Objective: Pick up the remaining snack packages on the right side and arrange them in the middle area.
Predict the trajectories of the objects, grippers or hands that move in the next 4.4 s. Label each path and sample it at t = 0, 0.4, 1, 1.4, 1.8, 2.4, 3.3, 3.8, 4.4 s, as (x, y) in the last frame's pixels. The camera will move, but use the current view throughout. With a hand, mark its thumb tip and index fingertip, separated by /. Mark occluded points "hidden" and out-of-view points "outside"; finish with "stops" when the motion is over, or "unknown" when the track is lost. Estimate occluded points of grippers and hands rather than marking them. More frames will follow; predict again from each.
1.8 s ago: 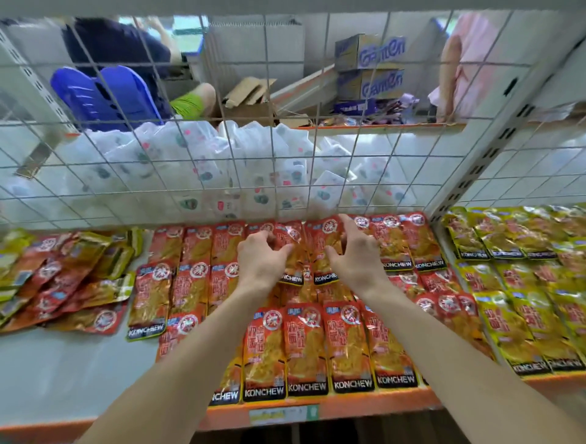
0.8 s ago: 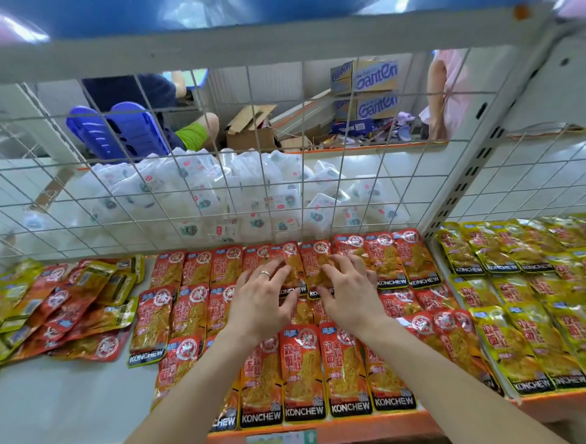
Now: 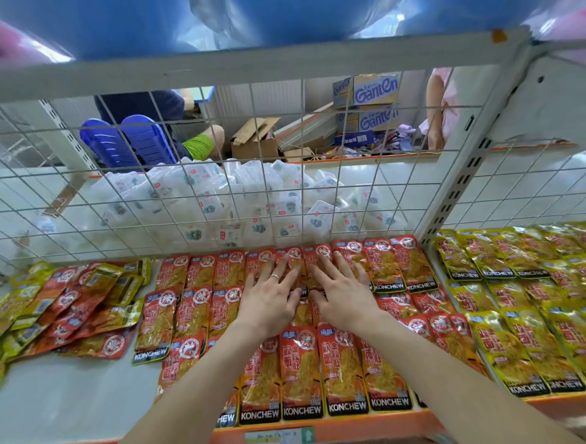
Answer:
yellow KONCHEW snack packet: outside outside outside outside outside outside (25, 420) (229, 408) (290, 392)
red KONCHEW snack packet: hidden hidden hidden hidden hidden (68, 353) (145, 381) (311, 385) (360, 377)
left hand: (300, 285)/(299, 256) (275, 301)/(262, 275) (88, 418)/(82, 386) (6, 400)/outside (7, 365)/outside outside (25, 428)/(37, 411) (225, 392)/(230, 380) (283, 382)/(283, 383)
right hand: (311, 286)/(309, 256) (299, 294)/(303, 259) (131, 389)/(127, 338) (56, 387)/(66, 346) (64, 361)/(78, 323) (75, 371)/(82, 344) (157, 371)/(154, 361) (318, 379)/(319, 365) (370, 374)/(370, 367)

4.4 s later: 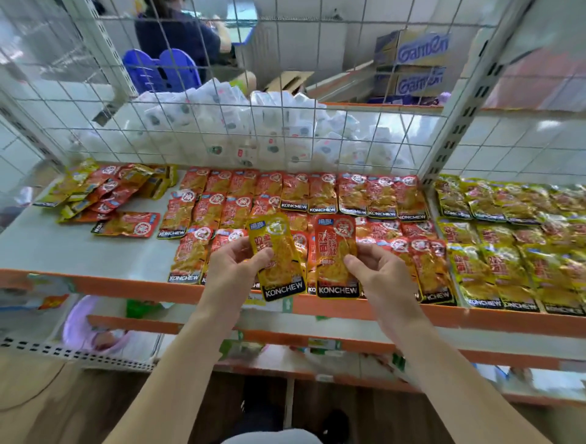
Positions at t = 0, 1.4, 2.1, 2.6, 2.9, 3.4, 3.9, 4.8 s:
yellow KONCHEW snack packet: (277, 257) (160, 250) (191, 252) (333, 260) (421, 284) (457, 287) (495, 278) outside
red KONCHEW snack packet: (335, 256) (158, 235) hidden hidden hidden hidden hidden hidden
left hand: (272, 250)/(272, 248) (119, 234)/(122, 226) (157, 233)/(162, 224) (352, 260)/(358, 255) (496, 304)/(494, 298) (543, 293)/(546, 284) (582, 265)/(585, 261) outside
right hand: (344, 256)/(344, 248) (146, 252)/(156, 229) (183, 232)/(192, 206) (410, 286)/(417, 242) (577, 353)/(578, 302) outside outside outside

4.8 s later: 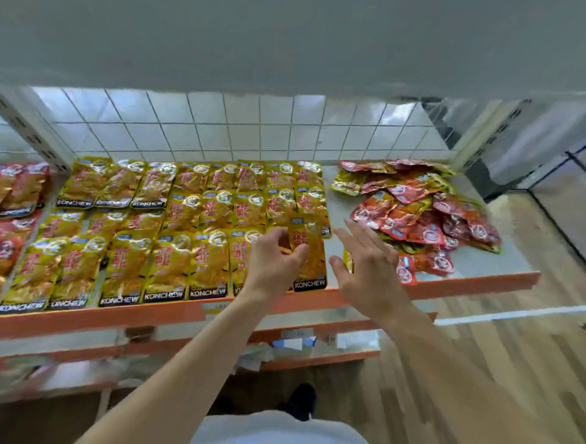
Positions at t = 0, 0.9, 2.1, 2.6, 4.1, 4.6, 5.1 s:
yellow KONCHEW snack packet: (308, 256) (275, 247) stops
red KONCHEW snack packet: (374, 209) (374, 209) (374, 209) hidden (395, 226) (320, 256) (89, 408)
red KONCHEW snack packet: hidden (482, 220) (482, 220) (482, 220) (516, 214) (418, 262) (215, 373)
left hand: (306, 242)/(301, 247) (294, 262)/(286, 237) (362, 245)/(355, 204) (422, 230)/(409, 201) (413, 223)/(408, 220) (349, 277)/(317, 251) outside/(28, 433)
right hand: (331, 257)/(333, 227) (310, 263)/(311, 239) (382, 244)/(396, 213) (457, 236)/(467, 211) (535, 223)/(527, 207) (426, 268)/(426, 255) (200, 345)/(189, 342)

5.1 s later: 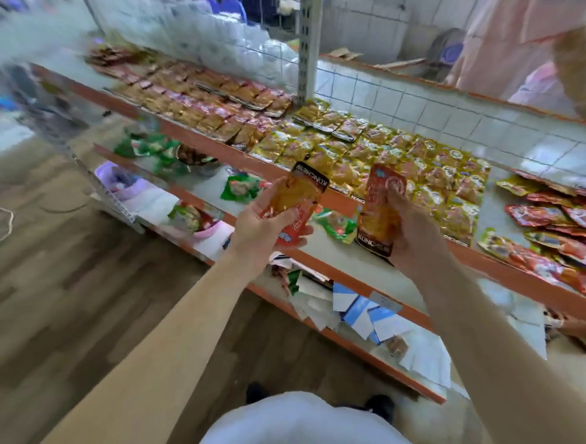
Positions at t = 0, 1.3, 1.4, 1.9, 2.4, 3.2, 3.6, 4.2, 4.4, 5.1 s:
red KONCHEW snack packet: (297, 203) (166, 128) (166, 118) (141, 104) (65, 85) (85, 61) (105, 57) (130, 48) (142, 48) (154, 57)
red KONCHEW snack packet: (381, 211) (212, 121) (210, 111) (179, 95) (96, 74) (124, 63) (130, 54) (150, 53) (157, 55) (166, 60)
left hand: (300, 213)/(291, 181) (159, 133)/(160, 126) (159, 123)/(159, 117) (137, 109)/(136, 103) (64, 91)/(60, 80) (86, 66)/(84, 56) (105, 62)/(102, 51) (130, 47)/(131, 43) (143, 47)/(144, 44) (151, 66)/(163, 63)
right hand: (385, 187)/(372, 188) (210, 119)/(212, 114) (208, 110)/(209, 105) (180, 97)/(184, 90) (106, 81)/(94, 64) (122, 60)/(137, 60) (133, 54)/(138, 50) (151, 50)/(159, 52) (162, 53)/(164, 50) (159, 68)/(170, 63)

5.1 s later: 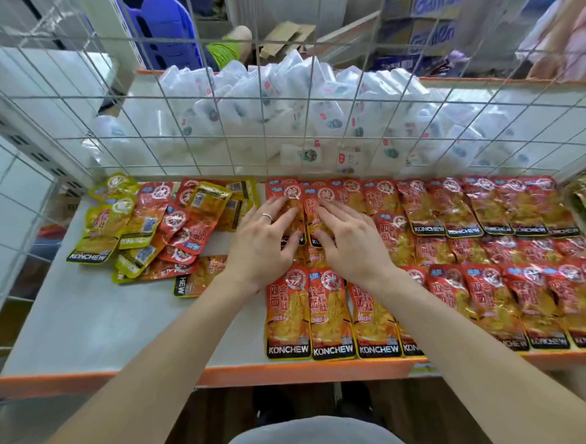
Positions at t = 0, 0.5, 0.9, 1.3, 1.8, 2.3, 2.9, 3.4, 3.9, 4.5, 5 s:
red and yellow snack packet: (201, 277) (201, 277) (201, 277) (235, 282) (185, 311) (85, 312) (109, 312) (112, 321) (112, 321) (112, 321) hidden
red KONCHEW snack packet: hidden hidden hidden hidden (214, 234) (207, 246) (216, 259) (184, 255) (220, 248) (412, 292) outside
yellow KONCHEW snack packet: (103, 231) (103, 231) (103, 231) (103, 231) (103, 231) (103, 231) (103, 231) (106, 217) (97, 236) (311, 301) (562, 346)
left hand: (299, 230)/(294, 206) (302, 220)/(296, 193) (258, 242)/(253, 217) (244, 290)/(223, 256) (197, 332)/(174, 282) (45, 291)/(118, 282) (105, 287)/(102, 319) (116, 222)/(84, 219) (89, 219)/(98, 217) (311, 285)/(304, 276) (561, 328)/(564, 321)
right hand: (317, 228)/(317, 202) (317, 217)/(316, 192) (287, 216)/(282, 193) (219, 236)/(234, 213) (222, 240)/(227, 214) (218, 234)/(225, 241) (230, 279)/(217, 267) (201, 256)/(202, 239) (237, 250)/(233, 245) (406, 284)/(406, 290) outside

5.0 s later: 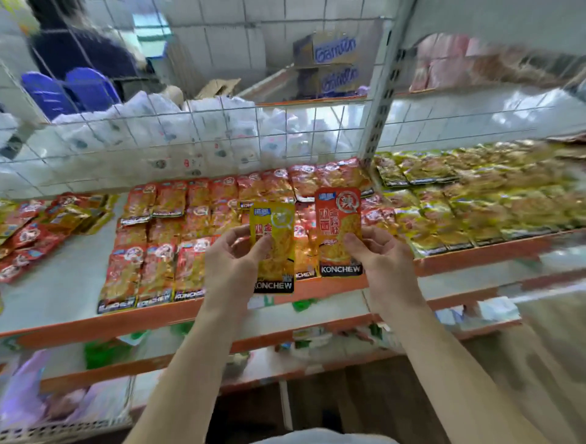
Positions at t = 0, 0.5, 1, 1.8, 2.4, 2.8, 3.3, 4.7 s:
red KONCHEW snack packet: (340, 232) (396, 233) (353, 229) (392, 209) (371, 182) (375, 187) stops
yellow KONCHEW snack packet: (273, 248) (320, 241) (294, 232) (345, 232) (348, 196) (356, 191) (431, 202) (409, 189)
left hand: (271, 236)/(262, 228) (320, 228)/(311, 222) (291, 220)/(283, 215) (339, 219)/(330, 217) (345, 186)/(335, 182) (354, 182)/(343, 179) (427, 198)/(413, 183) (401, 191)/(394, 187)
right hand: (343, 233)/(344, 235) (404, 235)/(402, 228) (362, 228)/(368, 214) (400, 209)/(401, 201) (373, 182)/(377, 176) (388, 184)/(393, 170) (472, 199)/(466, 184) (432, 189)/(425, 173)

